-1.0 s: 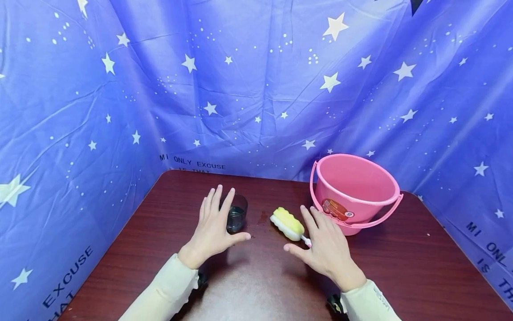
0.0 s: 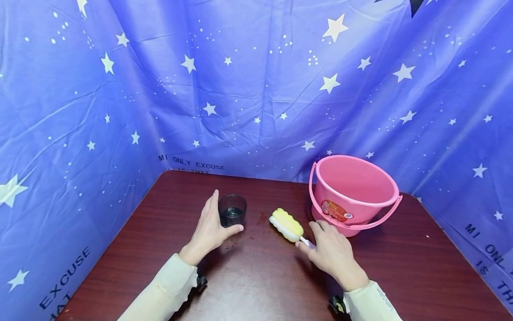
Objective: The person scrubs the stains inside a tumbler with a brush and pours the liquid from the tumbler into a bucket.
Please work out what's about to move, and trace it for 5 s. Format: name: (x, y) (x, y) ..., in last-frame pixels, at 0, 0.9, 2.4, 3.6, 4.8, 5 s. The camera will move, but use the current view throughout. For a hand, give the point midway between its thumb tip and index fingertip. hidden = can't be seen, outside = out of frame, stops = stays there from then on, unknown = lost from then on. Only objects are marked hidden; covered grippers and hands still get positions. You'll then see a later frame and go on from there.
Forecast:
yellow and white sponge brush with pink handle: (302, 239) (303, 240) (303, 240) (303, 236) (301, 226) (300, 225)
right hand: (311, 235) (318, 246) (318, 255) (319, 248) (314, 236) (313, 234)

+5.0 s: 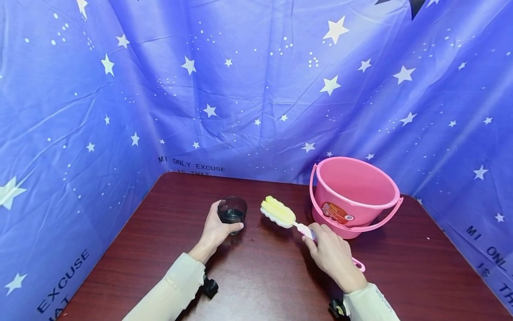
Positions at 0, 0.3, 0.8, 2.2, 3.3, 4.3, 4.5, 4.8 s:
yellow and white sponge brush with pink handle: (301, 227) (302, 227) (300, 225) (291, 213) (277, 209) (271, 206) stops
right hand: (314, 237) (315, 239) (314, 234) (305, 221) (292, 217) (288, 210) stops

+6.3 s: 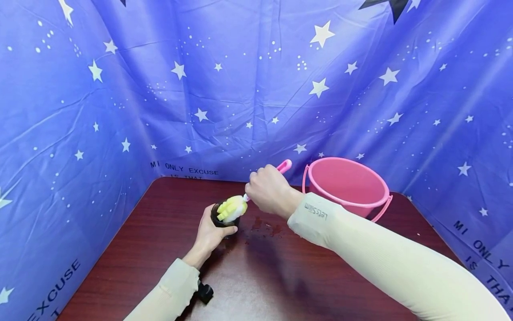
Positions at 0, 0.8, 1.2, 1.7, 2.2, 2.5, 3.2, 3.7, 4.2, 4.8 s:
yellow and white sponge brush with pink handle: (248, 197) (244, 196) (244, 196) (243, 198) (241, 203) stops
right hand: (264, 193) (258, 194) (259, 192) (259, 196) (258, 201) (258, 203) (257, 205) (254, 202) stops

